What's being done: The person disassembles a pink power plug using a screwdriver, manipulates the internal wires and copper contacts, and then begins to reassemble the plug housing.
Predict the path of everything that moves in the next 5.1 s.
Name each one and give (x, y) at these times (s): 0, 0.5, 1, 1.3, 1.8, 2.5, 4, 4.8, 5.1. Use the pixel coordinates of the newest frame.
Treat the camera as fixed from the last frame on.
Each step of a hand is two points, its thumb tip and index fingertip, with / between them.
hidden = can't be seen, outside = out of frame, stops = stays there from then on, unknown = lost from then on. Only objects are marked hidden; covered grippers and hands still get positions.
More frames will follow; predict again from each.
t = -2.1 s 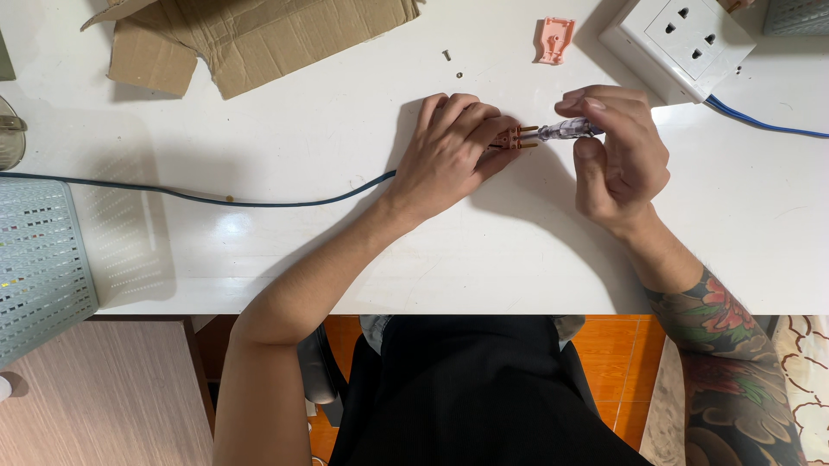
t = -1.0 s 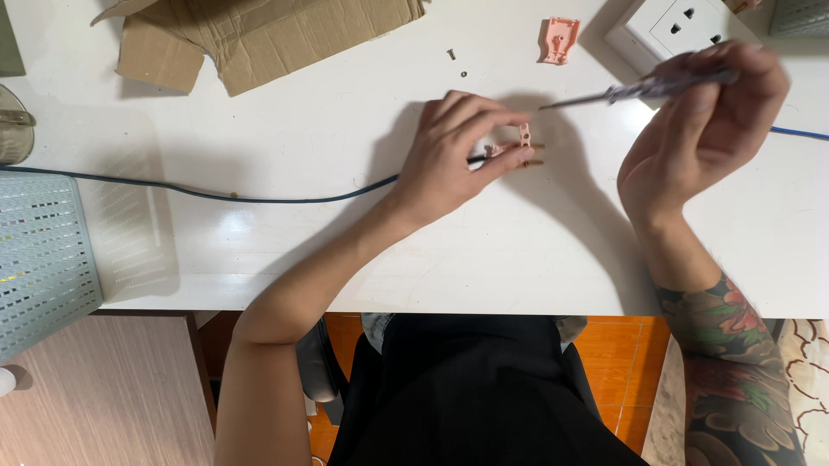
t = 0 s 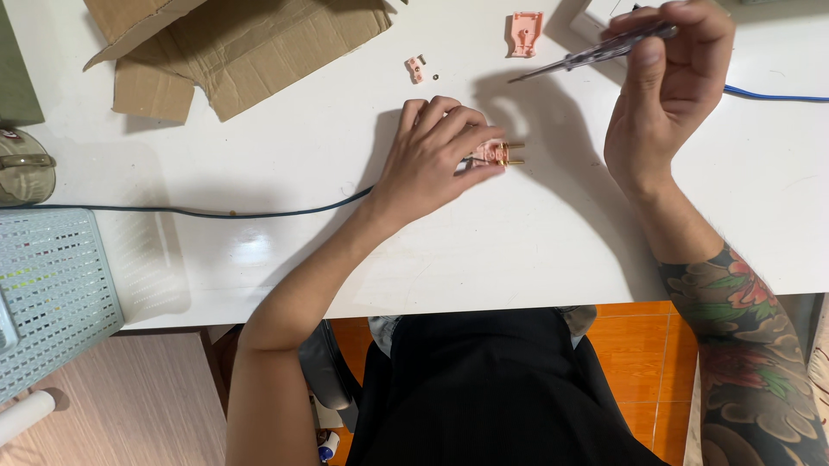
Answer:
clear-handled tester screwdriver: (596, 54) (547, 107) (541, 106) (533, 110) (507, 115) (517, 108) (521, 103) (522, 106) (517, 97)
pink plug body with brass prongs: (492, 153) (489, 132) stops
left hand: (505, 166)/(501, 132) (501, 143)/(485, 119) stops
right hand: (653, 39)/(667, 19) (564, 110)/(593, 87) (559, 109)/(591, 85) (553, 116)/(569, 90) (507, 135)/(520, 103) (549, 106)/(532, 94) (551, 111)/(539, 77) (557, 111)/(540, 71) (543, 102)/(536, 60)

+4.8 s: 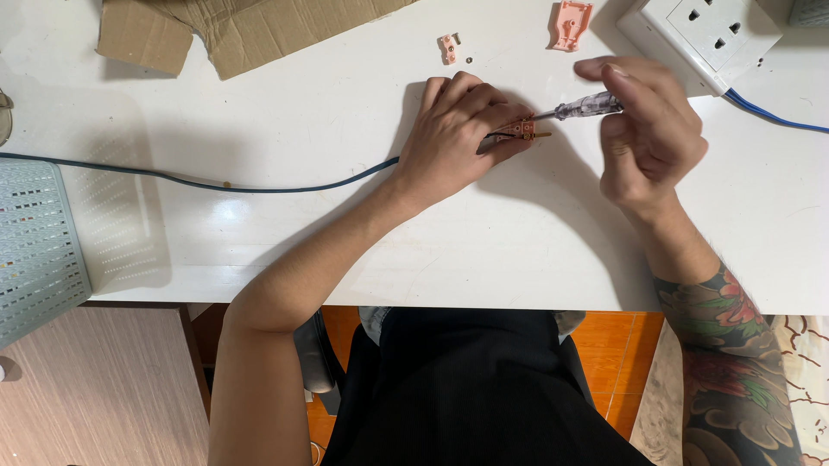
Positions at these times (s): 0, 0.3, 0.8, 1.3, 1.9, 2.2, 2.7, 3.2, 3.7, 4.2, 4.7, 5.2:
clear-handled tester screwdriver: (580, 107) (575, 97) (592, 118) (582, 122) (581, 123) (582, 125) (579, 128) (564, 133) stops
left hand: (534, 140)/(527, 114) (532, 142)/(524, 113) (532, 137)/(526, 110) (534, 133)/(533, 109) (520, 134)/(530, 111) (511, 126)/(532, 111) (511, 124)/(535, 110) (506, 133)/(528, 112) (514, 132)/(529, 114) (511, 128)/(526, 114) (519, 124)/(528, 114) (511, 126)/(526, 114)
right hand: (618, 118)/(608, 73) (604, 107)/(605, 60) (597, 120)/(630, 103) (585, 123)/(618, 109) (582, 123)/(618, 111) (581, 125)/(616, 115) (579, 126)/(615, 120) (575, 163)/(583, 118) (601, 150)/(594, 112) (600, 153)/(601, 116) (619, 144)/(603, 120) (627, 131)/(599, 121)

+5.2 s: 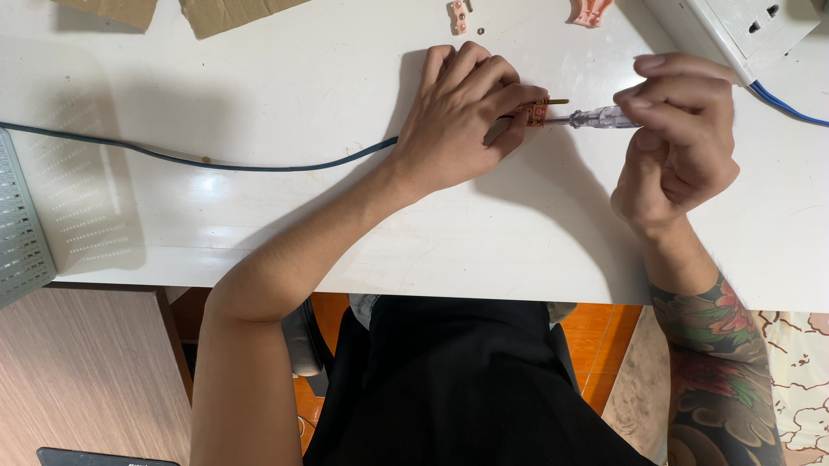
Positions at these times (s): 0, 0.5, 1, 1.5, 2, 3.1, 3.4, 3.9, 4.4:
clear-handled tester screwdriver: (592, 118) (593, 114) (594, 120) (605, 114) (625, 80) (618, 86) stops
dark blue cable with stripped ends: (264, 168) (264, 168) (264, 168) (264, 168) (264, 168) (234, 179) (233, 183) (243, 178) (253, 175)
left hand: (523, 109)/(542, 97) (523, 107)/(540, 97) (525, 106)/(547, 91) (526, 110)/(547, 97) (535, 115)/(534, 92) (489, 114)/(460, 113) (482, 115)/(455, 113) (483, 152)/(466, 143) (479, 181)/(465, 167)
right hand: (658, 123)/(628, 111) (650, 130)/(643, 89) (645, 130)/(642, 105) (653, 121)/(655, 77) (652, 106)/(660, 88) (535, 123)/(552, 91) (540, 122)/(559, 88) (592, 125)/(570, 96) (548, 160)/(550, 134)

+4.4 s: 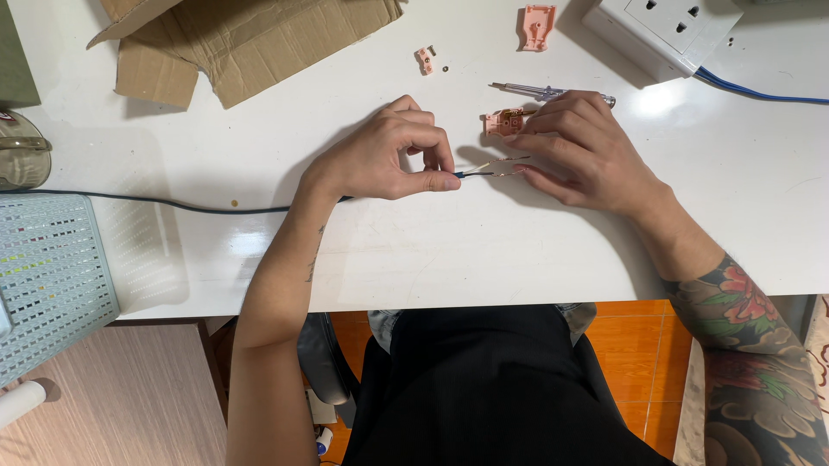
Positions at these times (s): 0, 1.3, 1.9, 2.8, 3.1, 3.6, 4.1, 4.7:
dark blue cable with stripped ends: (272, 210) (284, 200) stops
left hand: (457, 189)/(443, 179) (487, 184)/(474, 185) (488, 171)/(477, 179) (487, 171)/(478, 183) (487, 173)/(476, 184) (484, 170)/(479, 182) (483, 165)/(472, 182) (481, 163)/(470, 183)
right hand: (516, 164)/(512, 141) (507, 171)/(515, 168) (502, 176)/(514, 146) (512, 165)/(511, 153) (496, 160)/(506, 159) (511, 157)/(531, 159) (523, 157)/(539, 168) (510, 155)/(515, 152)

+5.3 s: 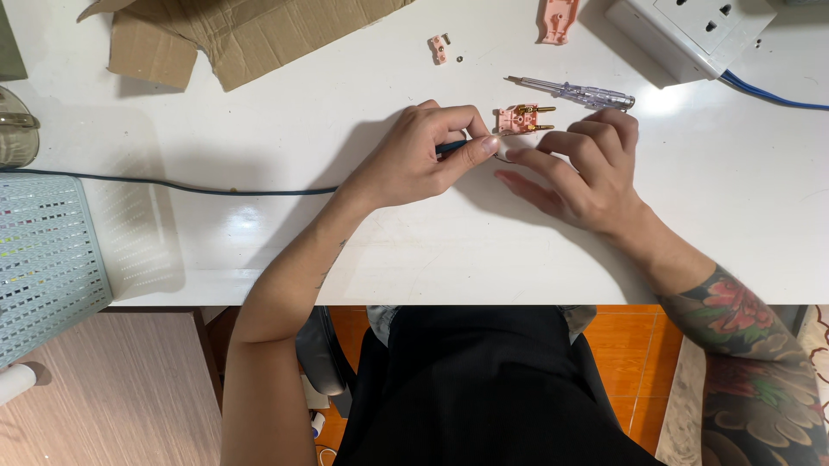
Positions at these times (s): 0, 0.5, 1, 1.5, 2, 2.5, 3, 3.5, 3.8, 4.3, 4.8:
dark blue cable with stripped ends: (285, 193) (284, 194) (279, 199) (238, 156) (242, 153) (250, 147) stops
left hand: (496, 140)/(486, 159) (498, 141)/(487, 157) (490, 135)/(477, 150) (426, 14)/outside (460, 27)/(476, 3) (524, 111)/(528, 96) (522, 104)/(533, 95) (530, 129)/(541, 84) (537, 142)/(549, 105) (531, 132)/(546, 107) (526, 124)/(545, 97)
right hand: (504, 174)/(514, 147) (516, 149)/(522, 148) (531, 143)/(537, 142) (595, 100)/(590, 107) (575, 103)/(570, 94) (556, 126)/(557, 107) (551, 129)/(557, 118) (552, 139)/(554, 132) (550, 137)/(552, 131) (550, 129)/(552, 123) (546, 120)/(553, 115)

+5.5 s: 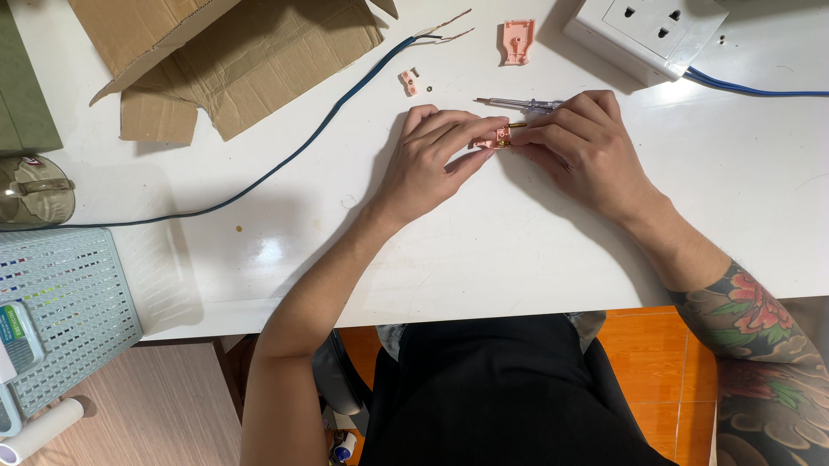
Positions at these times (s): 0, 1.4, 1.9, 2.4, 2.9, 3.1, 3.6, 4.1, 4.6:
clear-handled tester screwdriver: (535, 105) (535, 105) (535, 105) (535, 105) (535, 105) (545, 109) (563, 99) (587, 91) (538, 116)
small pink retaining clamp: (408, 83) (408, 83) (408, 83) (503, 130) stops
left hand: (490, 148)/(504, 118) (506, 160)/(500, 101) (412, 97)/(398, 47) (503, 142)/(503, 93) (505, 142)/(502, 99) (501, 143)/(504, 105) (506, 144)/(502, 100) (501, 143)/(487, 121) (495, 143)/(483, 118)
right hand: (516, 143)/(520, 138) (552, 110)/(553, 86) (554, 110)/(557, 88) (552, 110)/(553, 88) (550, 112)/(553, 90) (543, 117)/(550, 91) (562, 105)/(573, 93) (601, 98)/(614, 68) (530, 126)/(581, 89)

